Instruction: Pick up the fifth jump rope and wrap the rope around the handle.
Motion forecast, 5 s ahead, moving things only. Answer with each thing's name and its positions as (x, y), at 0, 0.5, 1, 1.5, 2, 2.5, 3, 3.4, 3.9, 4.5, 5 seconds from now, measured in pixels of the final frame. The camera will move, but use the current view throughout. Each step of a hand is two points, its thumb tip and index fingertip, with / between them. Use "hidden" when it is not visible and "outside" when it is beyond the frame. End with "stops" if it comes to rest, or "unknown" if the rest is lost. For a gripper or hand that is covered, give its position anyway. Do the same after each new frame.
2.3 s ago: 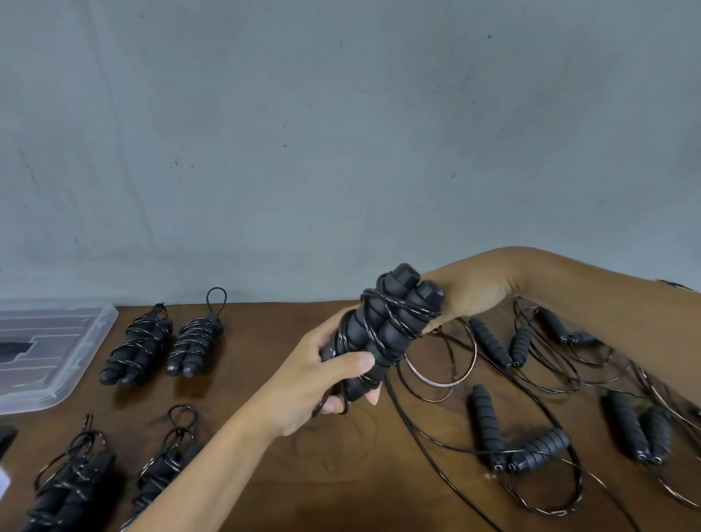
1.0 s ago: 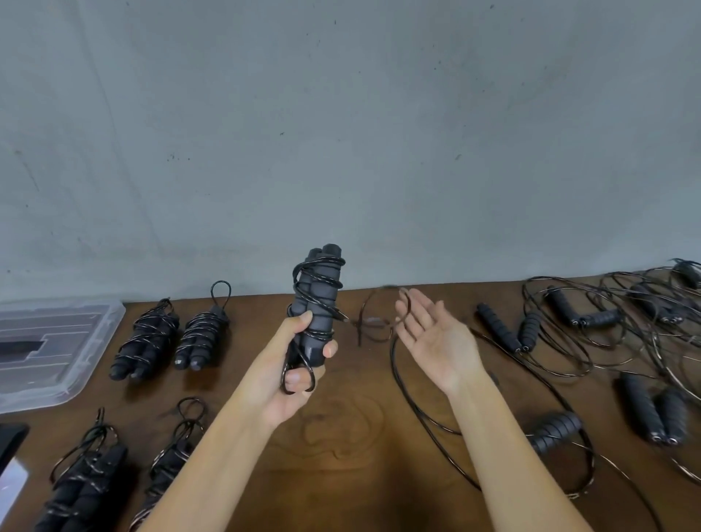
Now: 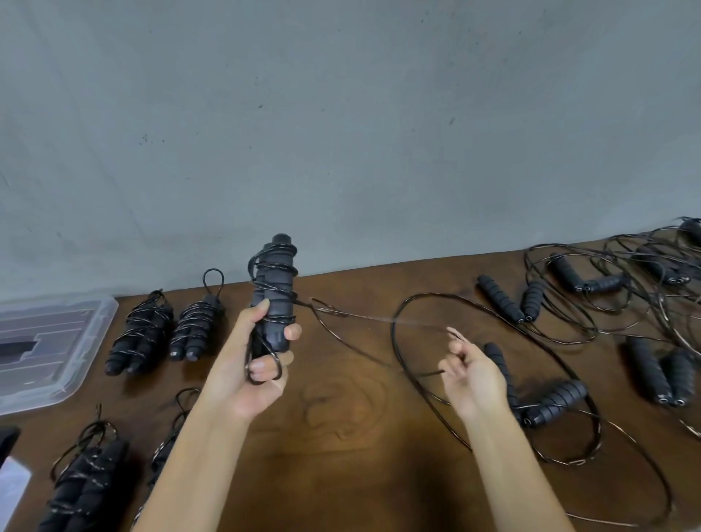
black jump rope with foam handles: (273, 294) (291, 297) (306, 283) (289, 267) (284, 263) (295, 264) (291, 263) (286, 263) (284, 264) (293, 285) (285, 291)
left hand: (280, 310)/(293, 309) (295, 314)/(306, 318) (307, 302)/(326, 306) (290, 279)/(297, 276) (307, 268)/(302, 271) (307, 271)/(330, 279) (307, 276)/(335, 284) (306, 277)/(327, 279) (303, 278)/(316, 276) (315, 297)/(311, 281) (312, 291)/(309, 289)
right hand: (453, 344)/(440, 333) (462, 313)/(465, 302) (326, 335)/(315, 311) (352, 301)/(351, 315) (320, 293)/(326, 316) (328, 314)/(316, 325) (333, 314)/(328, 313) (329, 313)/(320, 318) (329, 342)/(328, 326) (356, 343)/(347, 331) (327, 334)/(320, 341)

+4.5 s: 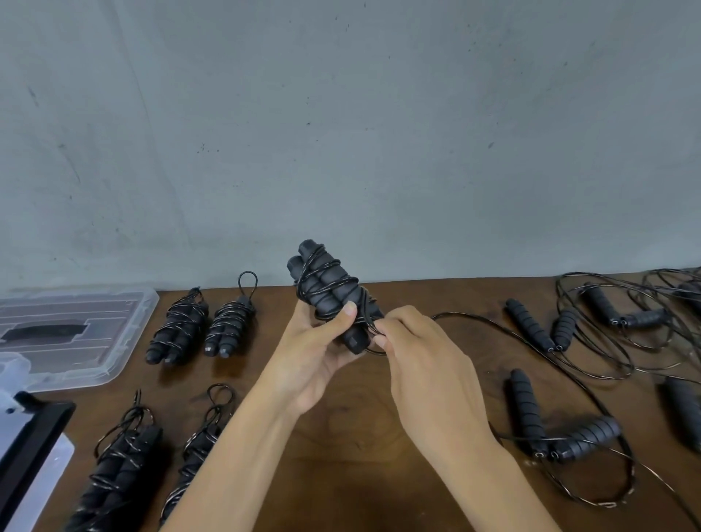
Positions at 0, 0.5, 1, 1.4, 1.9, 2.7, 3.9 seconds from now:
black jump rope with foam handles: (332, 294) (325, 299) (334, 309) (345, 303) (382, 309) (381, 318) (378, 319)
left hand: (353, 307)/(348, 291) (349, 301)/(344, 299) (358, 305)/(354, 308) (373, 304)/(380, 311) (394, 314)/(402, 322) (391, 361)/(388, 314) (380, 299)/(390, 307)
right hand: (389, 355)/(382, 343) (367, 344)/(356, 350) (369, 346)/(355, 381) (362, 350)/(356, 404) (379, 364)/(376, 385) (426, 351)/(439, 377) (423, 338)/(404, 350)

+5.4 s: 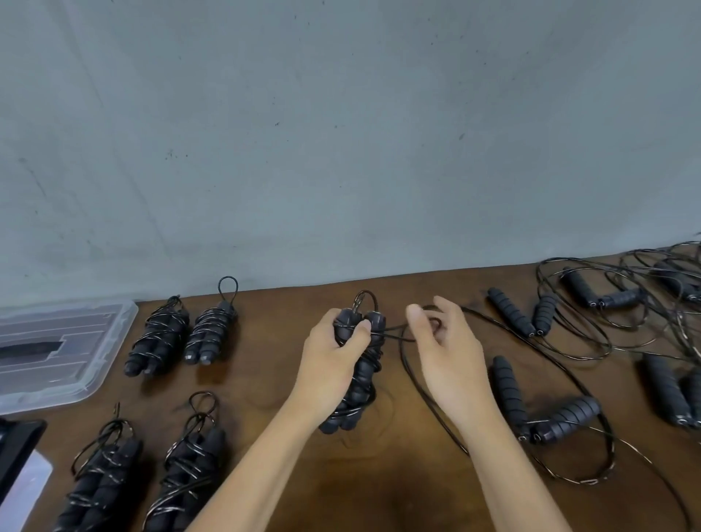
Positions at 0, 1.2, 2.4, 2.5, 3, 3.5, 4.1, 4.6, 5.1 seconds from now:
black jump rope with foam handles: (355, 371) (350, 388) (330, 396) (331, 398) (326, 411) (306, 407) (271, 358) (271, 345) (282, 343)
left hand: (363, 319)/(365, 326) (359, 340)/(361, 296) (356, 367)/(341, 310) (355, 373)/(340, 314) (362, 374)/(360, 370) (335, 343)/(335, 353) (281, 314)/(277, 327) (272, 302)/(266, 316) (282, 305)/(273, 319)
right hand: (410, 307)/(433, 291) (398, 368)/(378, 325) (363, 344)/(343, 329) (354, 360)/(344, 333) (380, 298)/(366, 312) (374, 310)/(356, 319) (340, 335)/(326, 332) (331, 326)/(319, 324) (337, 329)/(323, 326)

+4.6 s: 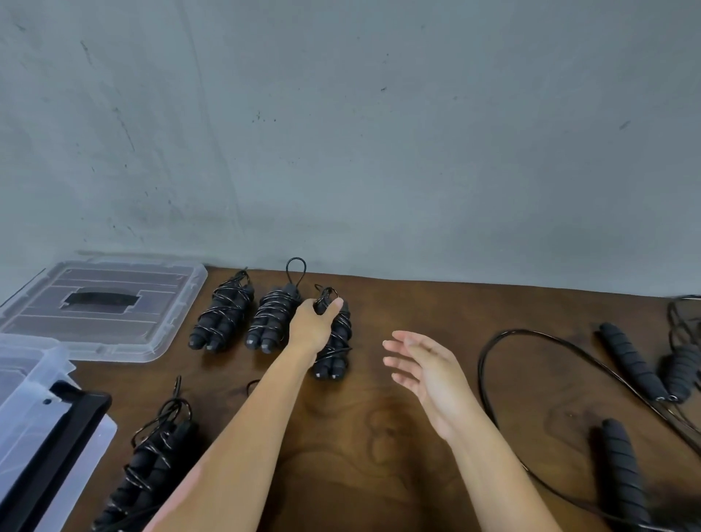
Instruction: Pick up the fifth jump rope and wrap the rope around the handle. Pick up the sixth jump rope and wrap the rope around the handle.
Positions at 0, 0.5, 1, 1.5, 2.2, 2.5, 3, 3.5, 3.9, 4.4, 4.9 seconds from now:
black jump rope with foam handles: (333, 340) (344, 340) (354, 341) stops
black jump rope with foam handles: (633, 496) (633, 496) (633, 496) (633, 496) (633, 496) (662, 509) outside outside outside outside outside
left hand: (341, 296)/(332, 308) (351, 301)/(339, 313) (359, 312)/(348, 302) (512, 382)/(513, 377) (640, 471)/(613, 451) (658, 480)/(599, 458) (699, 443)/(681, 430) outside outside outside outside
right hand: (408, 343)/(394, 337) (414, 348)/(399, 341) (435, 357)/(420, 348) (552, 424)/(532, 410) outside outside outside outside outside outside outside

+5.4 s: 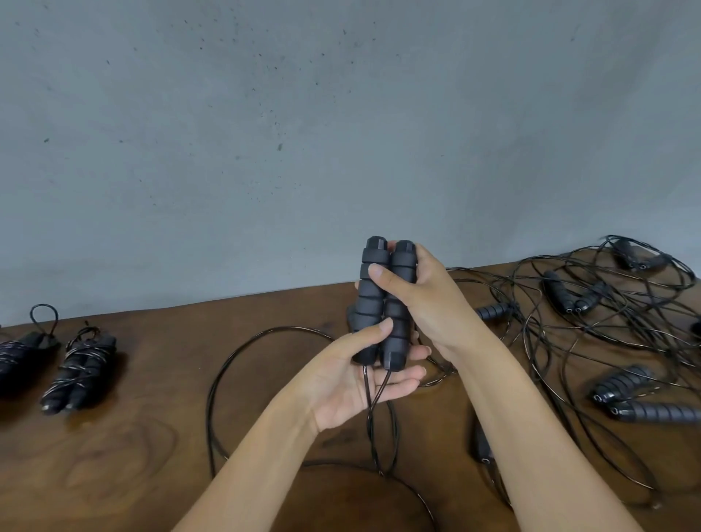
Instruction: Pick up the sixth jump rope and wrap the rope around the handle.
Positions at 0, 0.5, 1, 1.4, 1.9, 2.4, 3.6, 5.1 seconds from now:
black jump rope with foam handles: (384, 303) (376, 303) (361, 301) (296, 269) (290, 287) (308, 302) (252, 361) (28, 346)
left hand: (400, 323)/(417, 331) (384, 315)/(411, 327) (384, 323)/(399, 336) (328, 283)/(342, 295) (317, 304)/(330, 315) (311, 303)/(340, 326) (240, 415)/(235, 417) (31, 348)/(103, 359)
right hand: (370, 267)/(378, 252) (363, 270)/(368, 251) (372, 257)/(363, 260) (325, 396)/(315, 387) (366, 357)/(383, 356) (328, 315)/(335, 303) (190, 342)/(190, 336) (64, 364)/(46, 369)

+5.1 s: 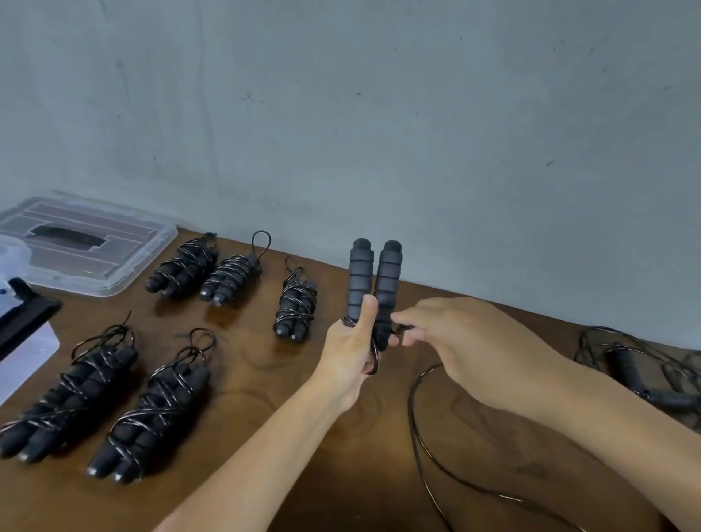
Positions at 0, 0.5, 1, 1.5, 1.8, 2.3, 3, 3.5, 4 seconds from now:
black jump rope with foam handles: (372, 294) (404, 316) (431, 322) (432, 326) (442, 336) (434, 325) (343, 289) (353, 296) (397, 317)
left hand: (370, 296)/(392, 321) (381, 296)/(403, 363) (433, 333)/(413, 360) (433, 351)/(422, 360) (436, 361)/(413, 366) (431, 335)/(442, 346) (352, 292)/(360, 303) (367, 300)/(367, 318) (413, 328)/(393, 346)
right hand: (423, 329)/(392, 323) (394, 290)/(394, 298) (392, 292)/(402, 286) (388, 288)/(390, 286) (397, 289)/(402, 292) (450, 291)/(458, 301) (432, 321)/(453, 351) (410, 310)/(428, 326) (393, 268)/(415, 279)

